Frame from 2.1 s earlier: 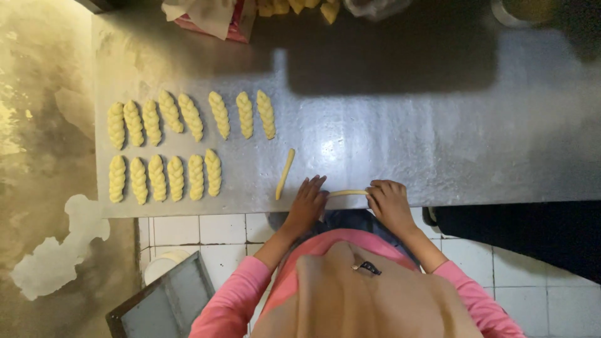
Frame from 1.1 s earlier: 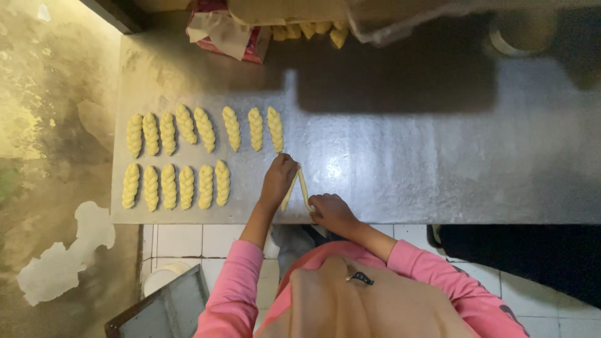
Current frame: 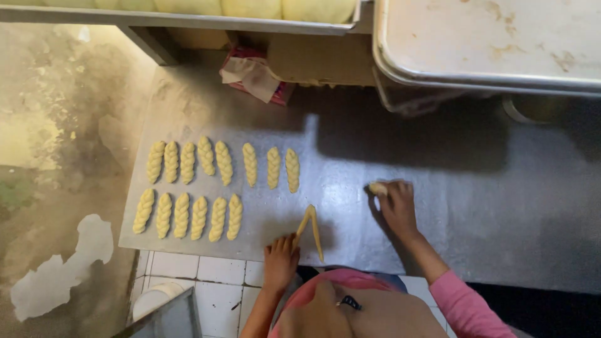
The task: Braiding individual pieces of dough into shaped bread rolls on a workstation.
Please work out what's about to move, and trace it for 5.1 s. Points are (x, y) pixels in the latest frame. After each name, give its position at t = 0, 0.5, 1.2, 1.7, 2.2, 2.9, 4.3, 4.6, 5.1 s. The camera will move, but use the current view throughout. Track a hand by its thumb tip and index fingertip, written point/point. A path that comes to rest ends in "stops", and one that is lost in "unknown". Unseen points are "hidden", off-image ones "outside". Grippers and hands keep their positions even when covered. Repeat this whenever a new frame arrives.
dough strand: (302, 226) (302, 226) (302, 226) (302, 226) (302, 226) (302, 226) (304, 205) hidden hidden
dough strand: (377, 189) (379, 231) hidden hidden (379, 229) (379, 200) (338, 213) hidden hidden
left hand: (297, 251)/(294, 234) (367, 234)/(367, 212) (395, 254)/(396, 228) (399, 193)/(398, 166) (378, 256)/(371, 225) (361, 209)/(359, 204) (290, 207)/(292, 205) (295, 196)/(296, 192) (303, 204)/(306, 201)
right hand: (380, 194)/(376, 185) (367, 239)/(384, 210) (360, 256)/(371, 228) (369, 202)/(387, 170) (378, 255)/(387, 231) (399, 201)/(398, 194) (351, 222)/(351, 220) (306, 208)/(312, 205) (332, 227)/(335, 227)

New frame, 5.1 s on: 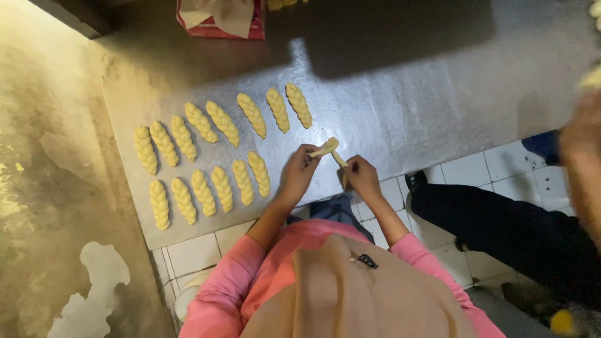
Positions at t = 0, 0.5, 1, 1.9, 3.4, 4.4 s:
braided dough roll: (330, 150) (331, 153) (327, 159) (317, 160) (321, 162) (323, 163)
left hand: (318, 157)/(318, 152) (337, 178)/(340, 167) (325, 156)/(333, 139) (324, 189)/(324, 183) (324, 190)/(324, 181) (314, 185)/(313, 180)
right hand: (345, 169)/(347, 168) (352, 151)/(348, 157) (310, 186)/(316, 171) (327, 167)/(331, 165) (331, 179)/(333, 174) (321, 201)/(317, 190)

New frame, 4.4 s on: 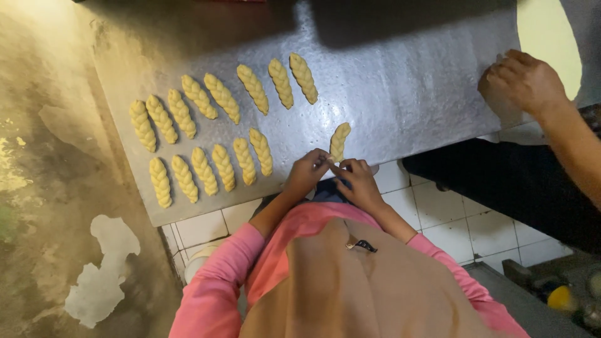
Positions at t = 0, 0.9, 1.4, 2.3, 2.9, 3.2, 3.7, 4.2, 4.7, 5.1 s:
braided dough roll: (338, 142) (336, 146) (339, 147) (341, 151) (338, 161) (294, 156) (268, 166) (270, 148) stops
left hand: (328, 165)/(328, 159) (328, 176)/(334, 173) (335, 173)/(338, 173) (338, 164)/(338, 156) (342, 146)/(341, 143) (295, 134)/(296, 132) (203, 140)/(187, 123) (213, 149)/(197, 123) (206, 143)/(193, 119) (193, 188)/(163, 171)
right hand: (336, 182)/(332, 170) (341, 174)/(341, 171) (341, 183)/(337, 177) (340, 180)/(343, 179) (334, 191)/(333, 181) (299, 191)/(296, 180) (283, 191)/(274, 173) (296, 179)/(288, 171) (302, 173)/(294, 166) (301, 169)/(296, 163)

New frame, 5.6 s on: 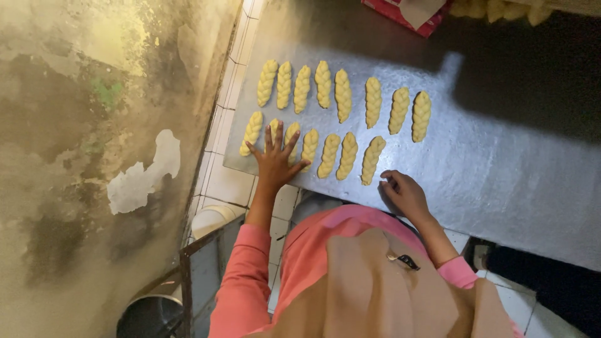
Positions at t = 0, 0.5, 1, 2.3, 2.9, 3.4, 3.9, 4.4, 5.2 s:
dough strand: hidden hidden hidden (483, 35) (520, 125) (515, 192) (461, 191) (454, 196) (466, 195)
dough strand: hidden hidden hidden (476, 27) (517, 99) (535, 153) (526, 95) stops
left hand: (309, 162)/(300, 132) (311, 159)/(303, 129) (303, 164)/(293, 133) (317, 136)/(308, 109) (466, 140)/(489, 121) (506, 147)/(519, 145) (471, 134)/(484, 101) (501, 232)/(506, 198) (457, 226)/(460, 194)
right hand: (383, 185)/(382, 178) (383, 184)/(382, 176) (399, 162)/(394, 158) (483, 29)/(486, 26) (525, 119)/(524, 118) (525, 190)/(518, 184) (445, 200)/(462, 170) (450, 197)/(461, 170) (465, 223)/(479, 198)

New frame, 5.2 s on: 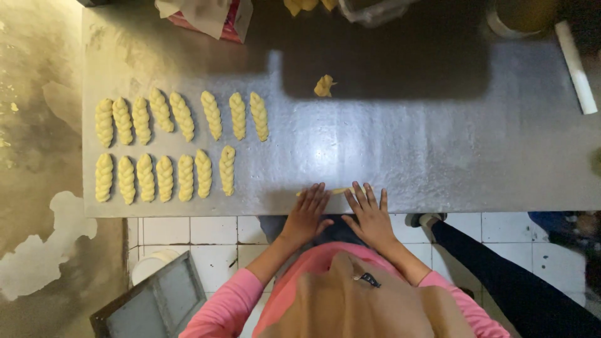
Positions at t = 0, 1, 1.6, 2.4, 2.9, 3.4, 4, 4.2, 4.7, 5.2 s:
dough strand: (336, 191) (291, 186) (299, 185) stops
dough strand: (324, 86) (324, 86) (322, 95) (329, 160) (337, 174) (346, 189) (353, 175) (346, 169) (322, 180) (343, 177)
left hand: (335, 222)/(330, 191) (306, 196)/(295, 190) (289, 206)/(285, 193) (338, 185)/(342, 170) (370, 185)/(367, 158) (350, 207)/(349, 173) (357, 161)/(357, 136) (324, 166)/(327, 153) (312, 151)/(312, 144) (319, 164)/(319, 152)
right hand: (341, 217)/(345, 190) (303, 156)/(304, 157) (325, 101)/(319, 88) (320, 127)/(335, 105) (332, 197)/(340, 163) (341, 213)/(350, 182) (350, 177)/(356, 154) (360, 175)/(363, 171) (324, 198)/(330, 193) (339, 164)/(341, 162)

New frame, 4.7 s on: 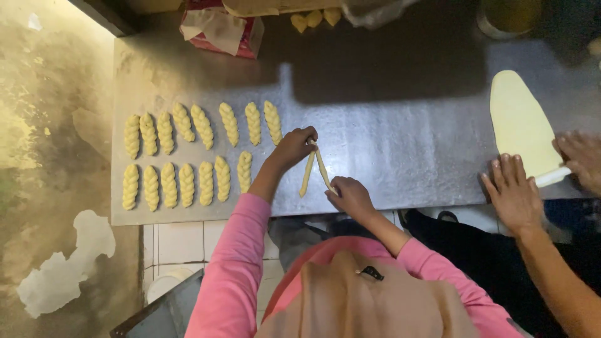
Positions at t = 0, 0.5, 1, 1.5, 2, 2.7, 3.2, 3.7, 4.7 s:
dough strand: (323, 171) (342, 167) stops
dough strand: hidden hidden hidden (378, 78) hidden hidden (415, 162) (391, 148) (330, 174)
left hand: (315, 150)/(315, 143) (322, 162)/(322, 151) (297, 168)/(297, 154) (313, 173)/(319, 160) (340, 182)/(351, 175) (408, 153)/(415, 128) (400, 186)/(393, 155) (381, 155)/(386, 131) (325, 201)/(322, 195)
right hand: (328, 194)/(334, 189) (340, 160)/(342, 158) (355, 51)/(358, 28) (385, 88)/(386, 77) (355, 113)/(376, 91) (385, 168)/(400, 136) (388, 187)/(399, 157) (400, 156)/(402, 138) (338, 149)/(350, 138)

